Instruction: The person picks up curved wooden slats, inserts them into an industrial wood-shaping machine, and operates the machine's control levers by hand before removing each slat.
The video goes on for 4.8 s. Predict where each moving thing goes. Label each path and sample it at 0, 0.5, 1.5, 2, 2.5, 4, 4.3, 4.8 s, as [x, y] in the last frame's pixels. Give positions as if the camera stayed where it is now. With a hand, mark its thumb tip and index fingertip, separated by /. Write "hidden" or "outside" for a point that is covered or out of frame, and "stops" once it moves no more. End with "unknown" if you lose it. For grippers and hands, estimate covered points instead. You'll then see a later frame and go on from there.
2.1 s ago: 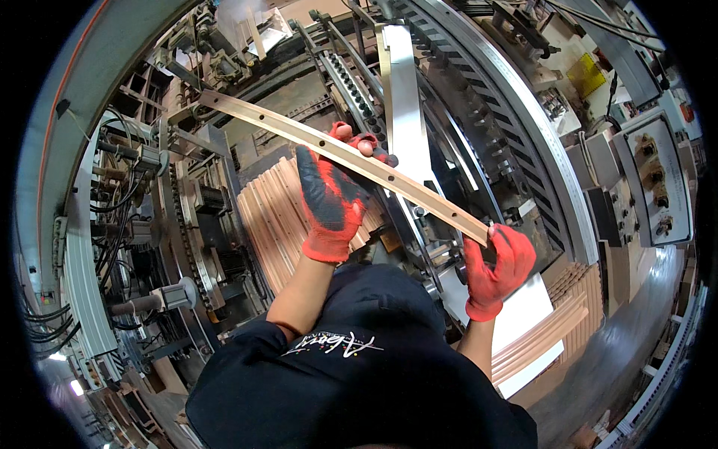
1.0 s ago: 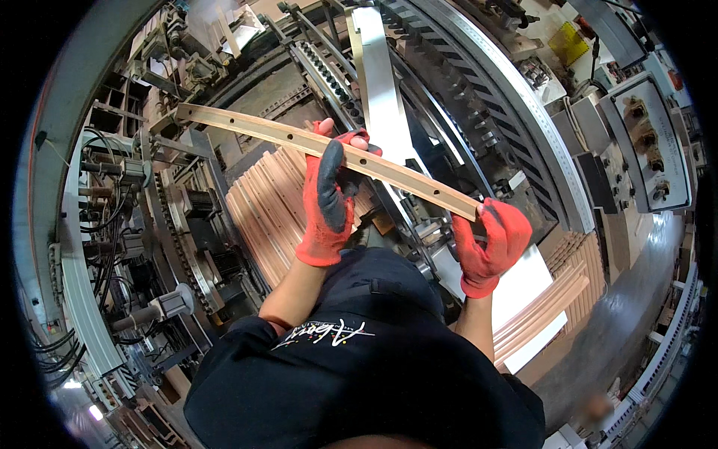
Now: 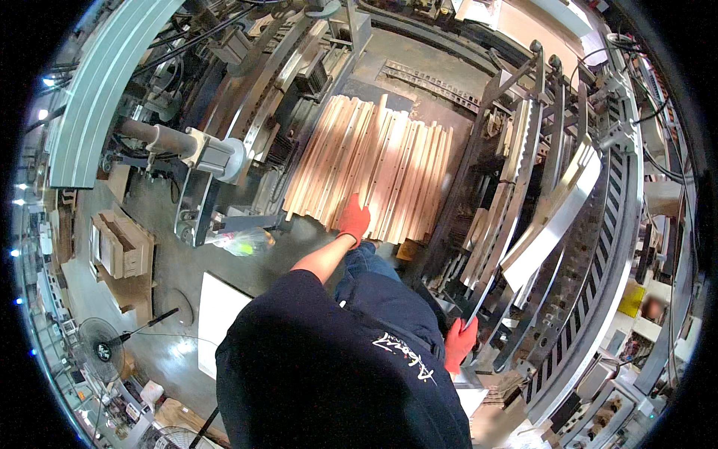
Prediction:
wooden slat: [371, 166] [343, 167] hidden hidden hidden hidden hidden hidden
wooden slat: hidden hidden [441, 424] [441, 424] [450, 422] [576, 259] [574, 243] [567, 222]
long white-topped wooden jig: [554, 216] [554, 216] [554, 216] [554, 216] [554, 216] [557, 215] [552, 206] [548, 196]
left hand: [365, 207]/[356, 196] [341, 207]/[333, 201] [514, 226]/[525, 202] [535, 251]/[550, 224] [531, 252]/[548, 227] [548, 233]/[555, 196] [540, 230]/[548, 193] [537, 219]/[538, 184]
right hand: [458, 321]/[471, 315] [461, 322]/[466, 319] [442, 383]/[447, 389] [390, 408]/[405, 416] [394, 401]/[407, 410] [509, 304]/[526, 301] [521, 278]/[531, 274] [530, 243]/[534, 241]

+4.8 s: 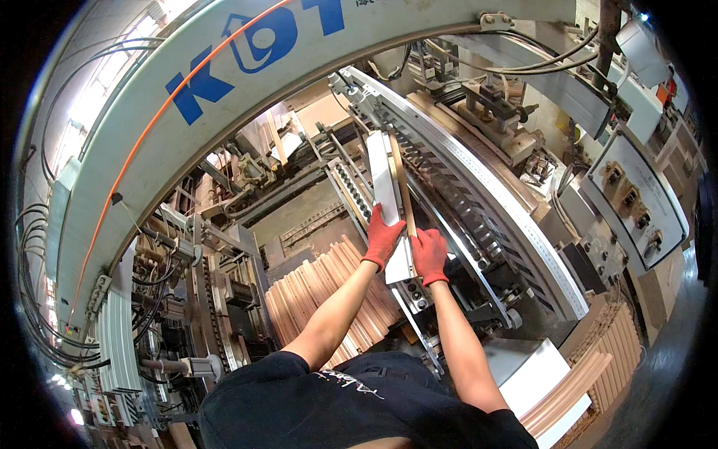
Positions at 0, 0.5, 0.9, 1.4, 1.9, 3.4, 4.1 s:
long white-topped wooden jig: [386, 202] [389, 200] [396, 198] [424, 181] [432, 186] [440, 190] [429, 196]
left hand: [400, 222]/[377, 205] [409, 216]/[386, 193] [401, 200]/[384, 189] [429, 179]/[407, 169] [434, 176]/[410, 170] [412, 169]/[410, 181] [393, 158]/[384, 170]
right hand: [411, 239]/[416, 233] [418, 263]/[428, 256] [423, 263]/[431, 260] [485, 238]/[490, 234] [486, 244]/[486, 241] [436, 300]/[445, 305] [431, 302]/[439, 310]

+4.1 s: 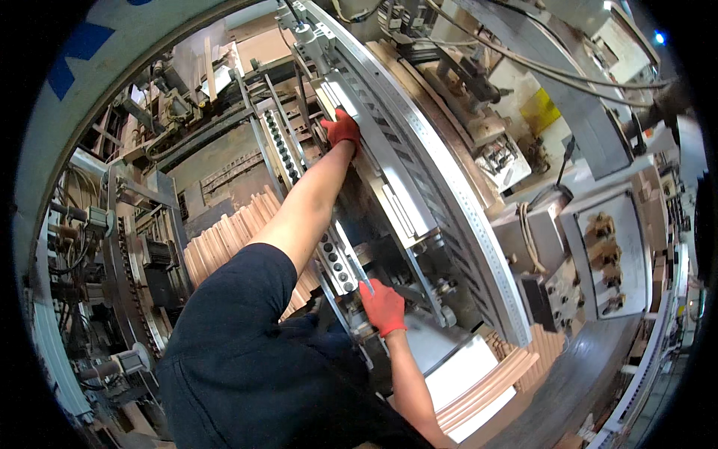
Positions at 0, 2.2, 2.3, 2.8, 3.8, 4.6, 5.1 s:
long white-topped wooden jig: [374, 161] [379, 157] [371, 155] [381, 150] [384, 156] [340, 168] [328, 163]
left hand: [339, 110]/[326, 122] [359, 134]/[355, 144] [353, 134]/[350, 144] [364, 138]/[361, 148] [351, 229]/[357, 220] [329, 238]/[318, 213] [340, 224]/[324, 193]
right hand: [363, 285]/[371, 292] [367, 279]/[373, 279] [366, 279]/[371, 280] [372, 280]/[380, 281] [389, 266]/[393, 265] [352, 239]/[349, 241] [361, 244]/[367, 245]

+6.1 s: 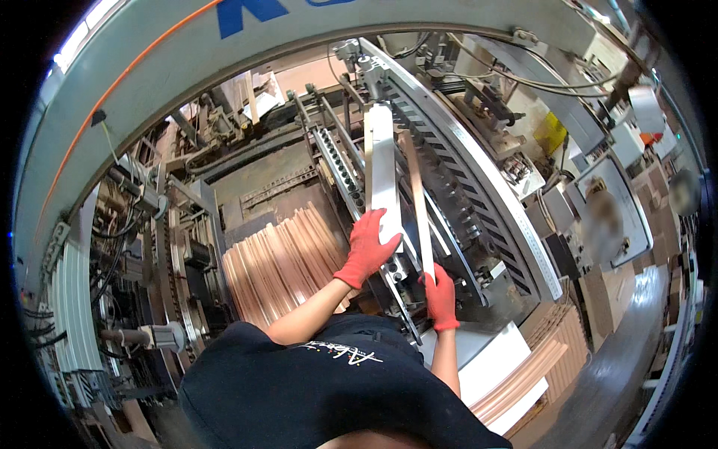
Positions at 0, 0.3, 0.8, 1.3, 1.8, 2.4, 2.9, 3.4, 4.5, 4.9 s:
wooden slat: [418, 202] [422, 229] [379, 207] [374, 213] [353, 219] [288, 204] [269, 278] [301, 268] [290, 280] hidden
left hand: [398, 237]/[383, 210] [425, 267]/[426, 241] [402, 260]/[392, 226] [395, 269]/[386, 236] [373, 262]/[366, 231] [278, 236]/[272, 231] [279, 287]/[266, 286] [310, 275]/[299, 278] [318, 297]/[310, 297] [343, 296]/[341, 296]
right hand: [425, 275]/[427, 267] [427, 311]/[422, 292] [432, 382]/[424, 384] [421, 385]/[416, 387] [442, 346]/[446, 343] [430, 323]/[434, 318] [437, 325]/[438, 323] [443, 330]/[445, 331] [439, 334]/[438, 341] [418, 333]/[418, 333]

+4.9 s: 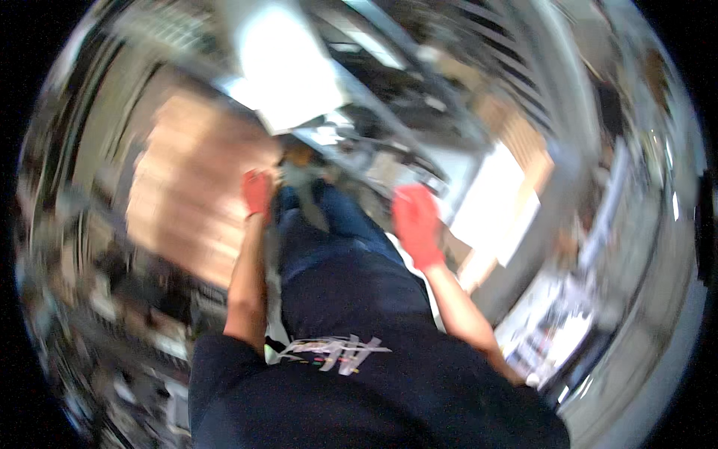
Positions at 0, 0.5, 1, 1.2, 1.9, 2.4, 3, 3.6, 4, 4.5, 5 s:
wooden slat: hidden [507, 208] [498, 203] [543, 187] outside outside hidden hidden hidden hidden hidden
long white-topped wooden jig: [280, 62] [280, 62] [280, 62] [280, 62] outside outside outside outside outside outside outside
left hand: [263, 171]/[261, 172] [313, 222]/[304, 224] [415, 244]/[430, 231] [401, 136]/[419, 107] [267, 19]/[217, 5] [263, 20]/[214, 5] [279, 7]/outside outside/[224, 1] outside outside outside
right hand: [399, 200]/[398, 197] [462, 244]/[477, 235] [448, 237]/[458, 231] [449, 244]/[467, 240] [368, 93]/[369, 73] [296, 41]/[298, 31] [313, 41]/[315, 32] [324, 56]/[328, 63] [413, 24]/[411, 35] [423, 28]/[420, 22] [403, 38]/[409, 30]

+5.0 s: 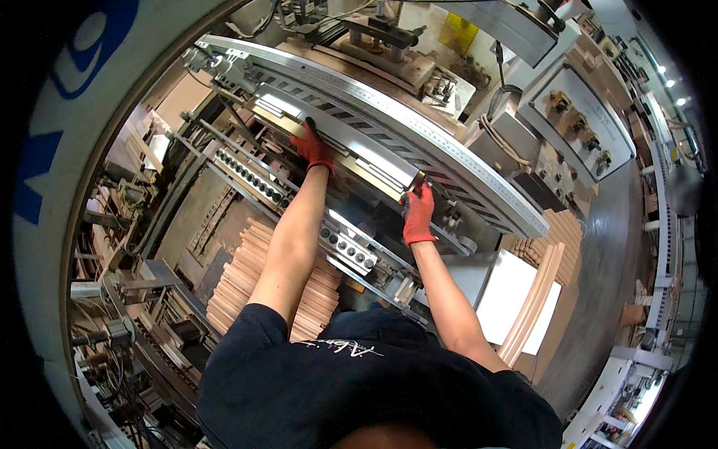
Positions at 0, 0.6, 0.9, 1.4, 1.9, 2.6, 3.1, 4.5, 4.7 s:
long white-topped wooden jig: [337, 140] [327, 149] [327, 140] [309, 145] [325, 140] [319, 142] [318, 142] [331, 136] [334, 140]
left hand: [297, 120]/[285, 131] [288, 129]/[287, 133] [270, 134]/[281, 135] [252, 137]/[265, 133] [270, 140]/[286, 128] [275, 139]/[291, 141] [275, 142]/[295, 140] [285, 138]/[307, 140] [280, 137]/[298, 138]
right hand: [401, 189]/[405, 180] [401, 195]/[407, 179] [399, 199]/[401, 183] [375, 263]/[378, 252] [373, 257]/[376, 251] [375, 257]/[378, 251] [376, 256]/[379, 250] [383, 256]/[387, 249] [384, 246]/[388, 242]

